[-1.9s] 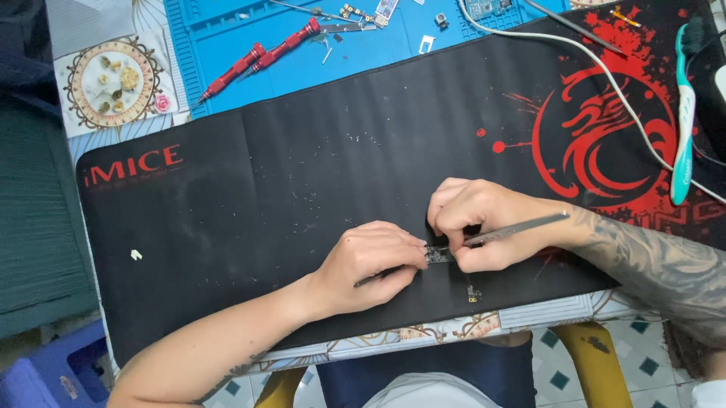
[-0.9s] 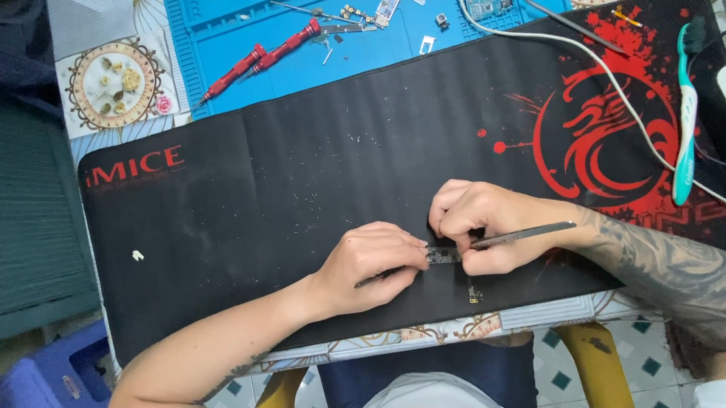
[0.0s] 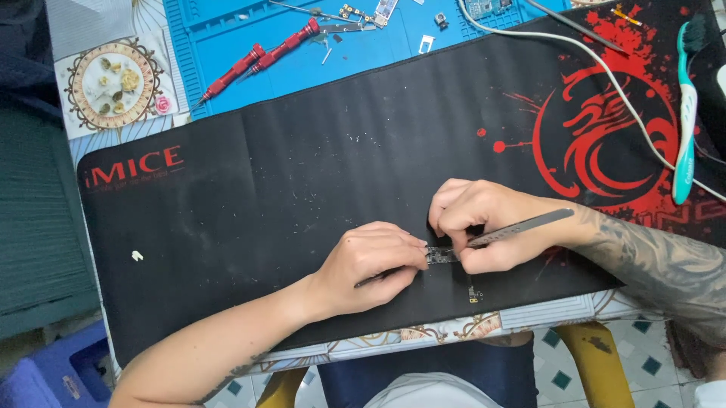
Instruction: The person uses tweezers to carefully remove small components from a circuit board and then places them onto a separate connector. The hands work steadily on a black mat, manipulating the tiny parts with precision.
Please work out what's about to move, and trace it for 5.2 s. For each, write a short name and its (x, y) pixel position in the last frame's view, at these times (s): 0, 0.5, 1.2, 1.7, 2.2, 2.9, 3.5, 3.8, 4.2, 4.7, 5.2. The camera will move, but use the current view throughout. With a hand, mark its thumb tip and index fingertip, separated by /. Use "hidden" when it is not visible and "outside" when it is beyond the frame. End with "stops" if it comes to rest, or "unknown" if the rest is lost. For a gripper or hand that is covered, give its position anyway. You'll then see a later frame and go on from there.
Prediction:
silver perforated tweezers: (512, 230) (502, 215) (512, 237) (509, 232) (509, 232) (514, 236) (512, 235) (511, 238) (510, 231) stops

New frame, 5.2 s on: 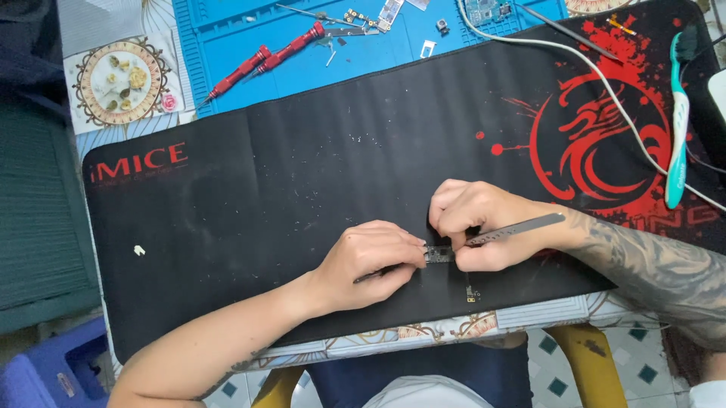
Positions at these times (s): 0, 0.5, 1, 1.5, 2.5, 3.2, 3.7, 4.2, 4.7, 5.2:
silver perforated tweezers: (506, 231) (507, 233) (508, 234) (509, 237) (511, 235) (509, 225) (508, 215) (501, 219) (499, 222) (485, 224)
black tweezers: (377, 272) (377, 274) (376, 274) (376, 274) (376, 273) (376, 273) (377, 279) (379, 289) stops
left hand: (412, 260)/(428, 265) (413, 260)/(426, 265) (413, 261)/(426, 266) (412, 261)/(425, 266) (413, 260)/(426, 267) (413, 261)/(426, 266) (414, 265)/(427, 271) (418, 276)/(433, 278) stops
right hand: (454, 248)/(467, 257) (453, 246)/(466, 256) (454, 247)/(467, 256) (459, 248)/(473, 256) (462, 250)/(475, 256) (455, 247)/(462, 256) (453, 249)/(456, 252) (446, 240)/(444, 247) (438, 223)/(440, 225) (434, 213)/(436, 214)

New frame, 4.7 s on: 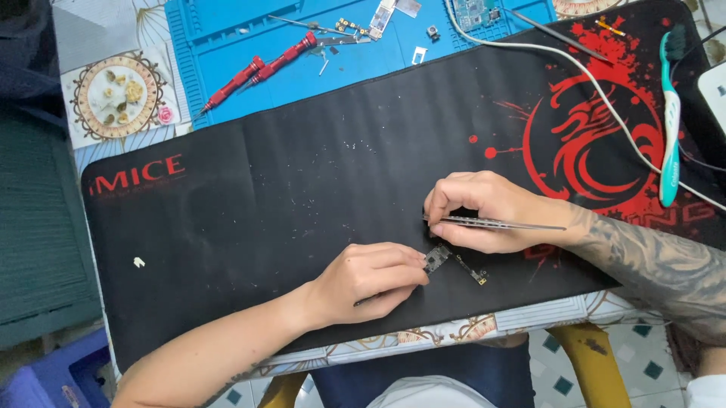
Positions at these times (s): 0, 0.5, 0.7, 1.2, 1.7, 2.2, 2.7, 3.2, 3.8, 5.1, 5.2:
silver perforated tweezers: (495, 224) (481, 226) (481, 217) (503, 213) (513, 219) (503, 233) (504, 233) (503, 235) (507, 230) (504, 233) (506, 235)
right hand: (434, 226)/(437, 228) (431, 216)/(432, 217) (431, 207)/(434, 204) (439, 214)/(446, 218) (452, 242)/(471, 246) (445, 252)/(465, 256) stops

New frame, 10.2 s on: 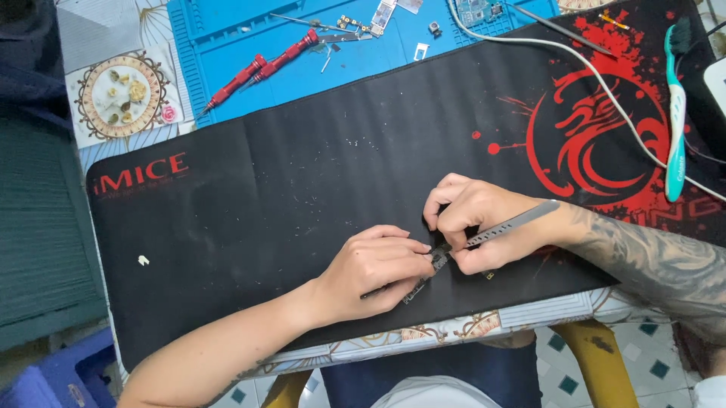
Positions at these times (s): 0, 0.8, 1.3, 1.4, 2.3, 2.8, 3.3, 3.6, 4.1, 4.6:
silver perforated tweezers: (505, 227) (505, 229) (505, 231) (505, 229) (504, 233) (501, 238) (507, 228) (507, 228) (512, 186) (509, 235)
black tweezers: (385, 287) (379, 284) (380, 284) (380, 284) (377, 284) (377, 290) (378, 289) (378, 289) (377, 298) (377, 332)
left hand: (419, 272)/(434, 274) (415, 267)/(432, 269) (416, 268)/(431, 270) (415, 268)/(431, 270) (414, 266)/(429, 271) (413, 271)/(427, 273) (413, 270)/(428, 273) (414, 270)/(427, 274) (415, 279)/(430, 281) (410, 302)/(416, 306)
right hand: (449, 255)/(468, 257) (446, 248)/(466, 251) (448, 252)/(465, 256) (447, 253)/(466, 256) (445, 253)/(464, 258) (443, 256)/(462, 260) (445, 250)/(464, 254) (445, 251)/(467, 254) (441, 195)/(443, 195) (468, 371)/(493, 351)

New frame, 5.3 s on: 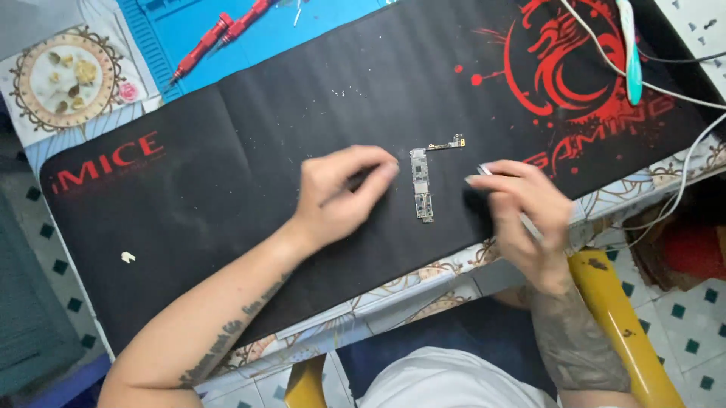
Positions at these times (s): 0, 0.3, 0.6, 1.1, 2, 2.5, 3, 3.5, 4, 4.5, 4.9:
L-shaped phone circuit board: (421, 181) (408, 187) (398, 187) (405, 206) (405, 206) (404, 189) stops
silver perforated tweezers: (516, 213) (450, 213) (441, 217) (464, 139) (466, 105) (470, 126) (462, 156) (453, 159) (454, 162) (451, 162) (446, 165)
black tweezers: (353, 182) (312, 143) (323, 144) (326, 174) (339, 151) (350, 177) (340, 176) (338, 182) (339, 182) (337, 184) (342, 189)
left hand: (390, 168)/(394, 165) (346, 121)/(350, 118) (351, 131)/(355, 118) (351, 142)/(358, 138) (361, 131)/(369, 131) (381, 156)/(388, 157) (378, 151)/(382, 147) (374, 151)/(381, 147) (375, 151)/(382, 150) (372, 150)/(380, 152) (375, 153)/(380, 159)
right hand: (495, 191)/(478, 183) (412, 208)/(415, 170) (409, 210)/(399, 185) (415, 126)/(409, 115) (426, 85)/(407, 80) (415, 126)/(418, 123) (407, 143)/(430, 148) (403, 144)/(423, 150) (401, 148)/(423, 151) (400, 151)/(420, 152) (403, 148)/(428, 152)

